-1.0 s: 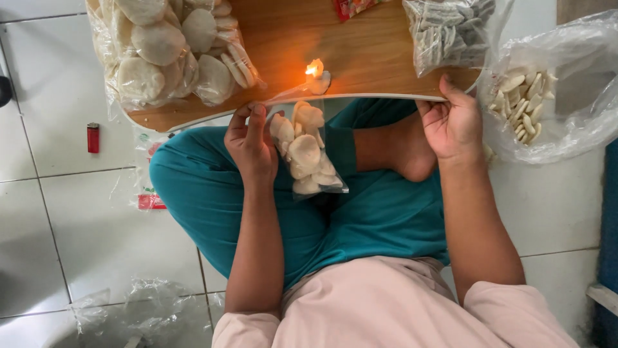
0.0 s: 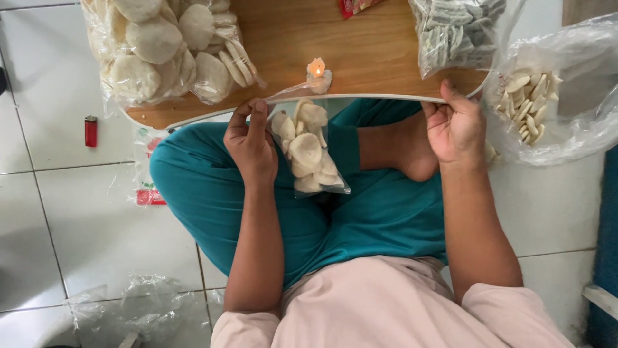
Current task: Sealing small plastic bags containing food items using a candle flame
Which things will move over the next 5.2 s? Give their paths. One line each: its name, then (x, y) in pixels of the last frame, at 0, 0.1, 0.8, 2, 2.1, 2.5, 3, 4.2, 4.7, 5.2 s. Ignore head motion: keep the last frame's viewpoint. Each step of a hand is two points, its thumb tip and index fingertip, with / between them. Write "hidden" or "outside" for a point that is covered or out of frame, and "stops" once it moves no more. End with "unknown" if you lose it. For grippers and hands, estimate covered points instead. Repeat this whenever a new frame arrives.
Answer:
small clear plastic bag of crackers: (307, 150) (307, 149) (307, 150) (340, 181) (336, 172) (326, 146) (303, 131) (328, 111) (306, 115) (294, 132)
left hand: (254, 105)/(259, 103) (255, 104)/(259, 103) (260, 105)/(263, 102) (327, 157)/(326, 155) (322, 146)/(322, 143) (295, 98)/(302, 102) (263, 92)/(273, 101) (294, 82)/(299, 89) (266, 93)/(272, 99) (249, 106)/(260, 115)
right hand: (448, 82)/(456, 70) (446, 83)/(455, 72) (450, 82)/(453, 73) (370, 156)/(365, 126) (358, 154)/(353, 132) (355, 91)/(354, 90) (332, 78)/(330, 83) (364, 66)/(362, 68) (335, 67)/(335, 65) (320, 82)/(320, 89)

